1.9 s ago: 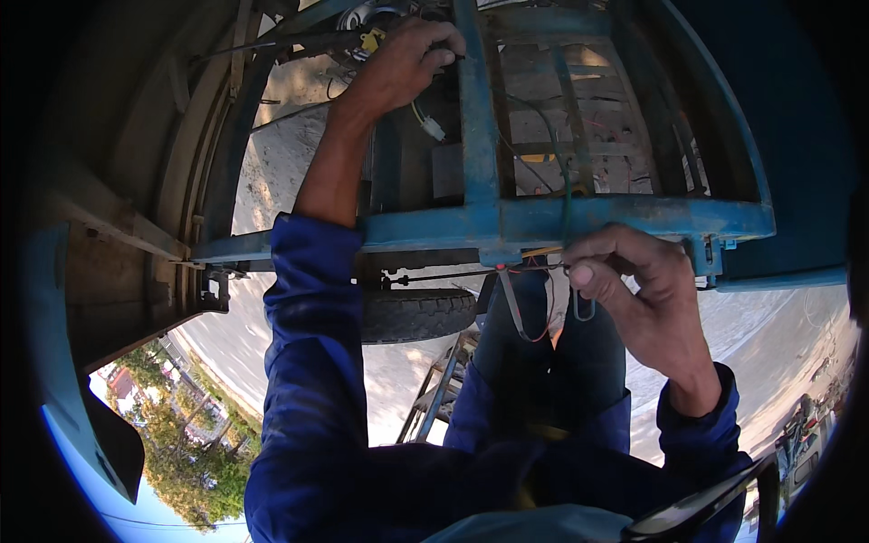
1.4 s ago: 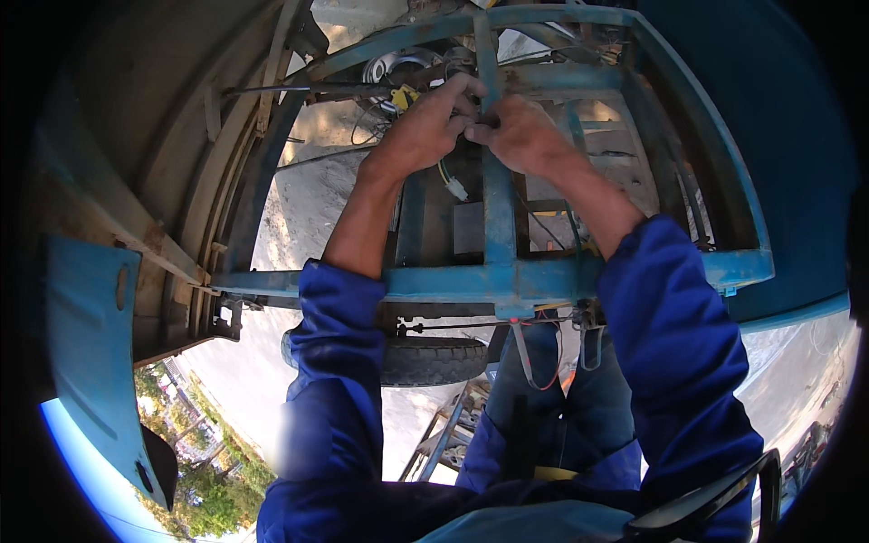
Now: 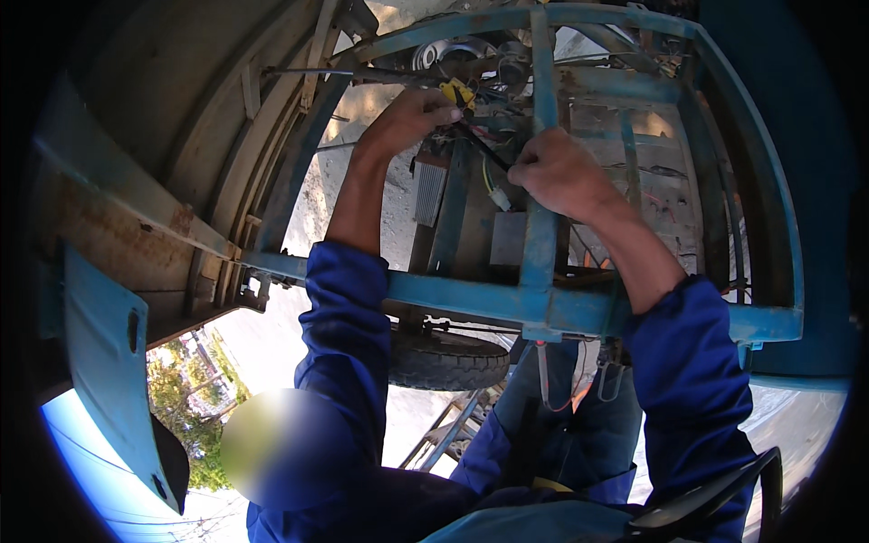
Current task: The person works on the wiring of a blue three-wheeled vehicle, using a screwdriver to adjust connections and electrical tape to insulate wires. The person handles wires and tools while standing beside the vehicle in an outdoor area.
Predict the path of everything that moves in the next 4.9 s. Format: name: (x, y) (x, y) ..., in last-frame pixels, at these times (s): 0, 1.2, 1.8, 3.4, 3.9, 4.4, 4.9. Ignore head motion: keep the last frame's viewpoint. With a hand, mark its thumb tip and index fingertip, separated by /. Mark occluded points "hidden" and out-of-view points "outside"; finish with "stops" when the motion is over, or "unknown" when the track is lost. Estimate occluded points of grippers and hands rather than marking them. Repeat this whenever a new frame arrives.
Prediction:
black electrical tape: (489, 149) (468, 118) (476, 120) (452, 126) (439, 132) (452, 135) (451, 137)
right hand: (520, 167)/(532, 172) (468, 114)/(481, 109) (498, 122)/(495, 111) (476, 141)/(468, 129) (459, 164)/(456, 156) (458, 185)/(457, 181) (456, 177)/(457, 177)

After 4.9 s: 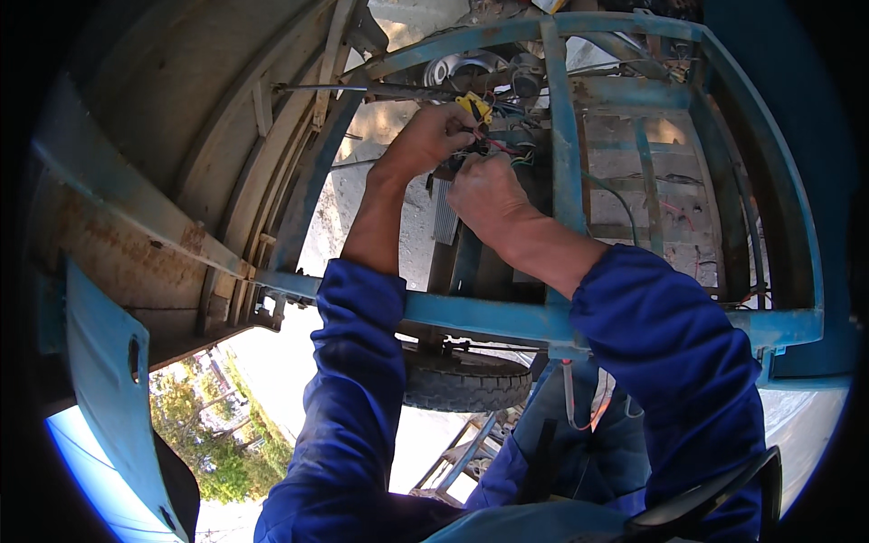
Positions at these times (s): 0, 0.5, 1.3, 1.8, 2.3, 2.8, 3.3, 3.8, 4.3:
black electrical tape: (468, 152) (472, 145) (476, 134) (479, 134) (479, 132) (479, 130) (480, 127) (480, 116) (474, 118)
left hand: (470, 141)/(472, 129) (464, 144)/(462, 125) (465, 138)/(456, 121) (466, 132)/(461, 111) (465, 121)/(458, 105) (459, 117)/(452, 113) (464, 125)/(462, 117) stops
right hand: (475, 193)/(475, 194) (482, 163)/(479, 158) (486, 146)/(489, 133) (490, 141)/(482, 134) (484, 144)/(484, 135) (482, 133)/(482, 126) (484, 120)/(483, 119) (488, 77)/(478, 118) (479, 108)/(482, 106)

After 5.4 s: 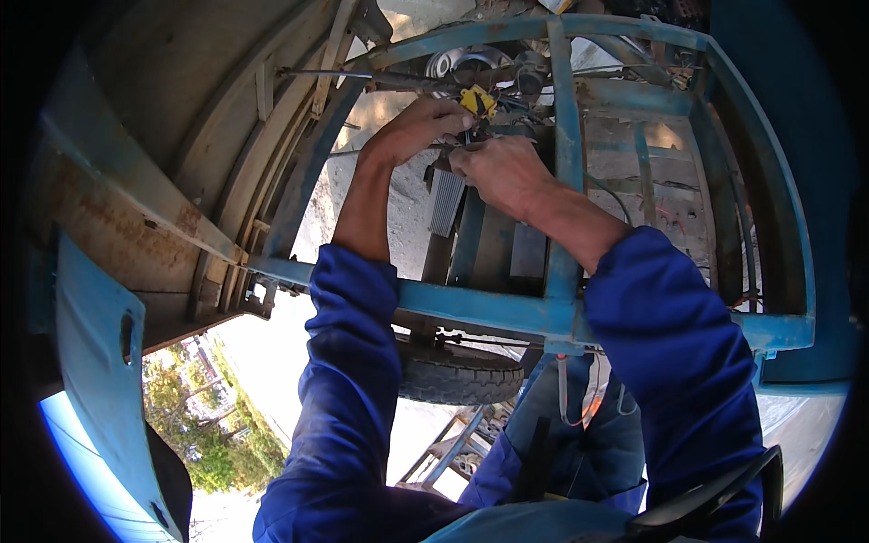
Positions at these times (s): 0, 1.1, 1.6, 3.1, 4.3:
black electrical tape: (456, 147) (484, 122) (484, 121) (481, 123) (488, 117)
left hand: (462, 128)/(470, 123) (471, 127)/(470, 112) (471, 124)/(464, 107) (466, 101)/(465, 80) (472, 115)/(461, 112)
right hand: (476, 171)/(464, 167) (496, 122)/(490, 114) (492, 126)/(490, 117) (483, 128)/(485, 120) (493, 120)/(489, 116)

